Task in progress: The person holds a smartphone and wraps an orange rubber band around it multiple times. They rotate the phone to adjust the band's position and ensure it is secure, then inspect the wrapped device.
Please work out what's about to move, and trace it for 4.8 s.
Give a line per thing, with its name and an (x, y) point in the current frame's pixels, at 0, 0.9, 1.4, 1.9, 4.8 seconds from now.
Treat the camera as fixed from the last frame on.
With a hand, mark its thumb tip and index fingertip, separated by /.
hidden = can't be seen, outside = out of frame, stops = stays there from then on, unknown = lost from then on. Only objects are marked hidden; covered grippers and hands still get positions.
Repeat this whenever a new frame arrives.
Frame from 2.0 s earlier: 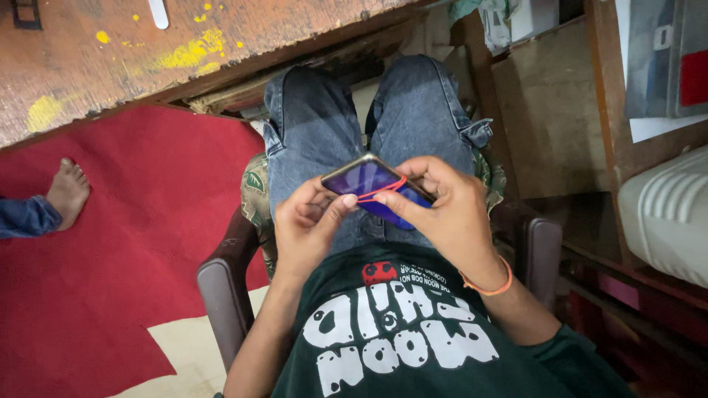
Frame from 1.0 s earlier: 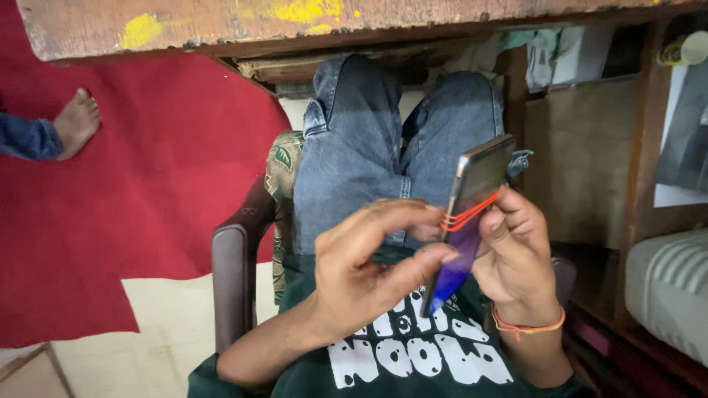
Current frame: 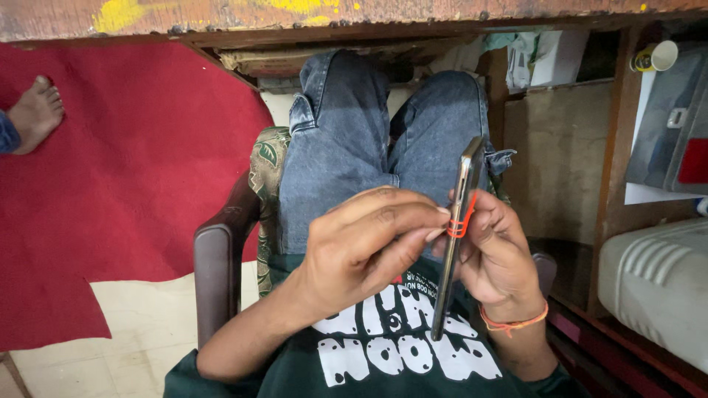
blue smartphone: (458, 234) (443, 232) (436, 209) (452, 179) (545, 219)
orange rubber band: (462, 221) (442, 226) (442, 196) (457, 159) (531, 278)
left hand: (432, 230)/(437, 210) (397, 199)/(403, 173) (407, 163)/(399, 144) (402, 186)/(405, 155) outside
right hand: (484, 218)/(452, 199) (467, 227)/(449, 194) (454, 220)/(449, 183) (512, 195)/(466, 166) (580, 209)/(532, 198)

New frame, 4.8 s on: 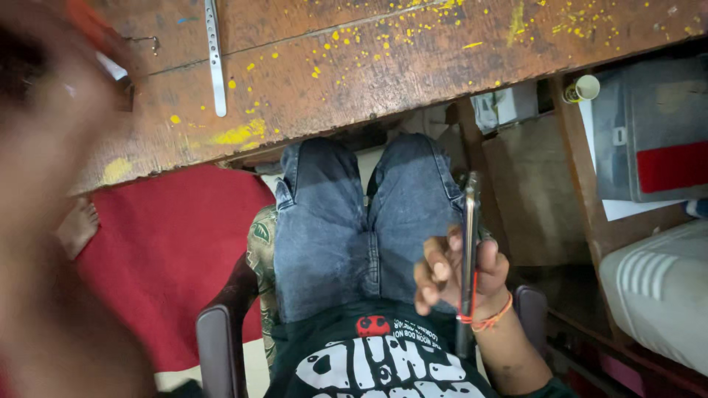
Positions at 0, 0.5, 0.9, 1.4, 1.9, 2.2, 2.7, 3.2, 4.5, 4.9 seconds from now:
blue smartphone: (469, 263) (423, 283) (414, 276) (429, 303) (409, 284) (443, 244) (399, 249) (398, 241) (407, 236) (409, 231)
orange rubber band: (466, 320) (411, 302) (415, 304) (441, 346) (433, 300) (451, 274) (427, 267) (403, 261) hidden hidden
orange rubber band: (88, 24) (386, 247) (381, 264) (376, 283) (366, 278) (359, 274) (393, 254) (379, 244) (393, 236) (388, 235)
left hand: (161, 122)/(163, 118) (379, 243)/(379, 238) (373, 257)/(374, 246) (350, 276)/(353, 283) (354, 272)/(383, 260) (255, 323)/(262, 342) (390, 269)/(378, 223) (352, 276)/(339, 252) (390, 259)/(385, 229) (382, 269)/(373, 232)
right hand: (499, 249)/(452, 246) (434, 301)/(411, 281) (424, 283)/(405, 269) (448, 304)/(416, 312) (413, 278)/(401, 276) (453, 235)/(431, 229) (398, 260)/(389, 243) (403, 246)/(399, 234) (422, 236)/(399, 220) (418, 237)/(395, 222)

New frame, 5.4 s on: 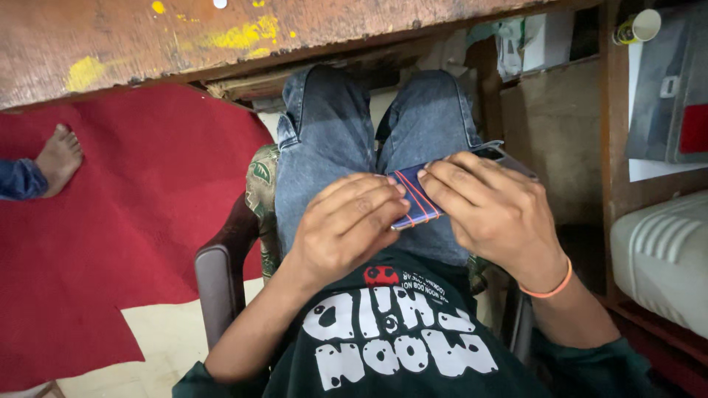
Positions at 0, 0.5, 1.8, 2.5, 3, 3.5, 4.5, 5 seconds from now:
blue smartphone: (448, 190) (444, 186) (418, 160) (489, 230) (485, 232) (480, 236) (491, 223) (487, 212)
orange rubber band: hidden hidden (442, 142) (494, 217) (491, 214) (485, 216) (498, 205) (491, 202)
orange rubber band: (416, 199) (407, 203) (377, 211) (466, 312) (466, 315) (461, 315) (466, 293) (451, 279)
left hand: (404, 232)/(403, 203) (390, 225)/(395, 197) (391, 211)/(374, 185) (479, 237)/(482, 213) (494, 264)/(484, 219) (485, 262)/(474, 222) (462, 258)/(454, 219) (443, 237)/(438, 206)
right hand: (452, 196)/(427, 177) (444, 193)/(424, 173) (490, 215)/(482, 117) (503, 243)/(448, 234) (499, 238)/(447, 209) (494, 238)/(452, 228) (505, 243)/(460, 209) (485, 243)/(473, 204)

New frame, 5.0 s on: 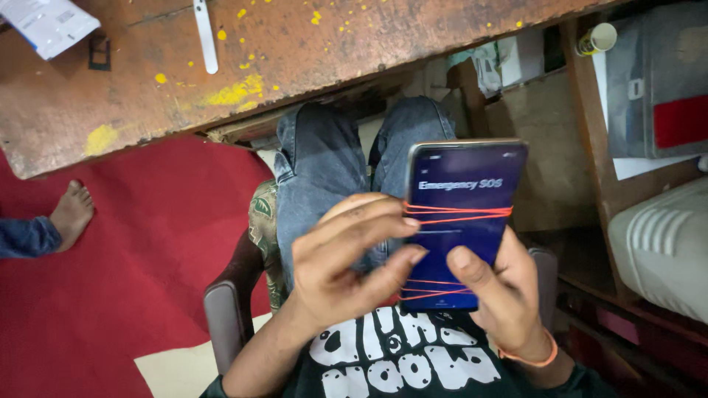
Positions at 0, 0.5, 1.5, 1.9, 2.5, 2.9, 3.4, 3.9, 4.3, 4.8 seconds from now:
blue smartphone: (457, 223) (434, 217) (442, 269) (445, 266) (444, 263) (446, 250) (454, 245) stops
orange rubber band: (459, 213) (435, 208) (435, 247) (437, 244) (435, 237) (439, 219) (450, 220) stops
orange rubber band: (435, 290) (418, 268) (482, 328) (485, 322) (477, 322) (476, 308) stops
left hand: (416, 251)/(405, 223) (380, 222)/(373, 190) (393, 257)/(377, 230) (399, 260)/(380, 230) (398, 242)/(383, 228) (422, 274)/(398, 245) (433, 298)/(407, 257) (434, 292)/(406, 245) (434, 289)/(404, 234) (434, 290)/(409, 244)
right hand: (461, 252)/(448, 216) (436, 245)/(435, 211) (482, 258)/(442, 263) (482, 253)/(443, 250) (479, 251)/(436, 246) (481, 244)/(435, 230) (480, 241)/(440, 219) (484, 243)/(441, 225) stops

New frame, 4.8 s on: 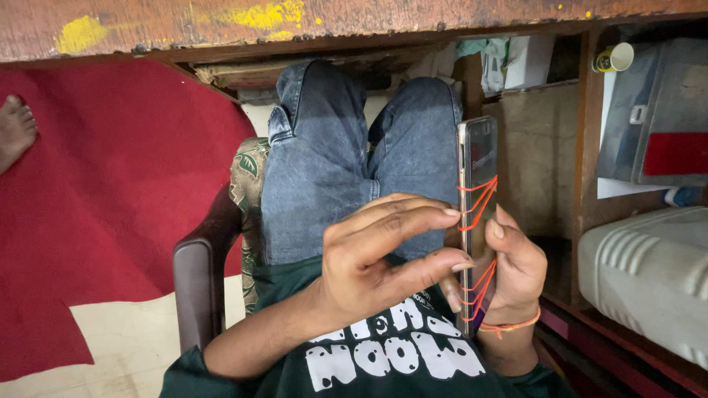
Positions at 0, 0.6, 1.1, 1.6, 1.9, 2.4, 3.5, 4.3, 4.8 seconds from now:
blue smartphone: (478, 227) (475, 229) (482, 225) (483, 226) (484, 226) (488, 224) (493, 235) (490, 234) (496, 225)
orange rubber band: (479, 201) (478, 204) (485, 200) (486, 201) (487, 201) (491, 203) (494, 225) (492, 217) (498, 208)
orange rubber band: (479, 292) (479, 293) (479, 293) (478, 291) (478, 292) (479, 291) (493, 319) (488, 307) (484, 295)
left hand: (463, 266)/(448, 215) (461, 267)/(446, 213) (472, 292)/(449, 222) (469, 288)/(448, 233) (471, 287)/(450, 247) (472, 286)/(453, 233) (487, 306)/(473, 243) (485, 299)/(469, 228) (479, 302)/(460, 222)
right hand: (501, 227)/(458, 210) (501, 229)/(456, 212) (504, 228)/(463, 212) (504, 229)/(466, 210) (503, 224)/(468, 204) (507, 229)/(472, 210) (514, 230)/(484, 224) (510, 234)/(479, 226) (509, 240)/(476, 205)

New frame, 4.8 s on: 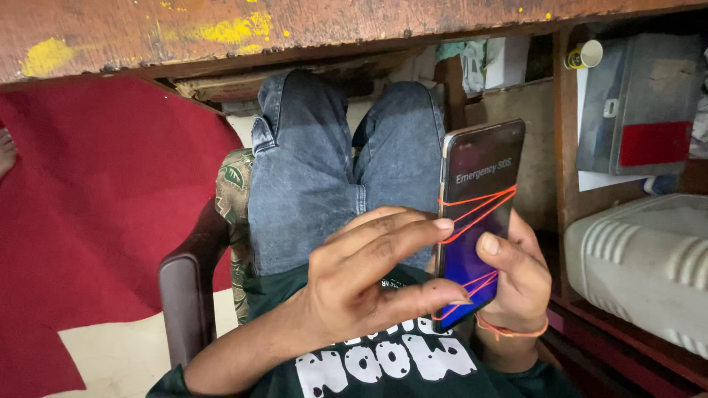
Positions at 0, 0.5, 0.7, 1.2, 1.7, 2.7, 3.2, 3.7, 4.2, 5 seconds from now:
blue smartphone: (477, 224) (473, 221) (474, 220) (426, 198) (457, 225) (460, 209) (438, 183) (427, 180) (420, 175) (453, 219)
orange rubber band: (478, 208) (475, 205) (474, 207) (430, 194) (457, 210) (462, 193) (440, 183) (436, 183) (420, 175) (453, 199)
orange rubber band: (469, 294) (460, 290) (461, 288) (417, 250) (462, 300) (449, 278) hidden hidden hidden (452, 283)
left hand: (462, 301)/(437, 224) (450, 288)/(431, 221) (445, 291)/(419, 216) (367, 200)/(371, 162) (432, 271)/(420, 226) (436, 260)/(409, 218) (446, 235)/(464, 190) (444, 212)/(451, 193) (434, 215)/(437, 202) (431, 252)/(421, 214)
right hand: (492, 238)/(460, 205) (485, 239)/(462, 199) (480, 237)/(458, 195) (431, 221)/(436, 188) (480, 226)/(453, 220) (471, 224)/(442, 198) (437, 218)/(449, 186) (421, 213)/(432, 186) (417, 212)/(426, 186) (470, 225)/(428, 210)

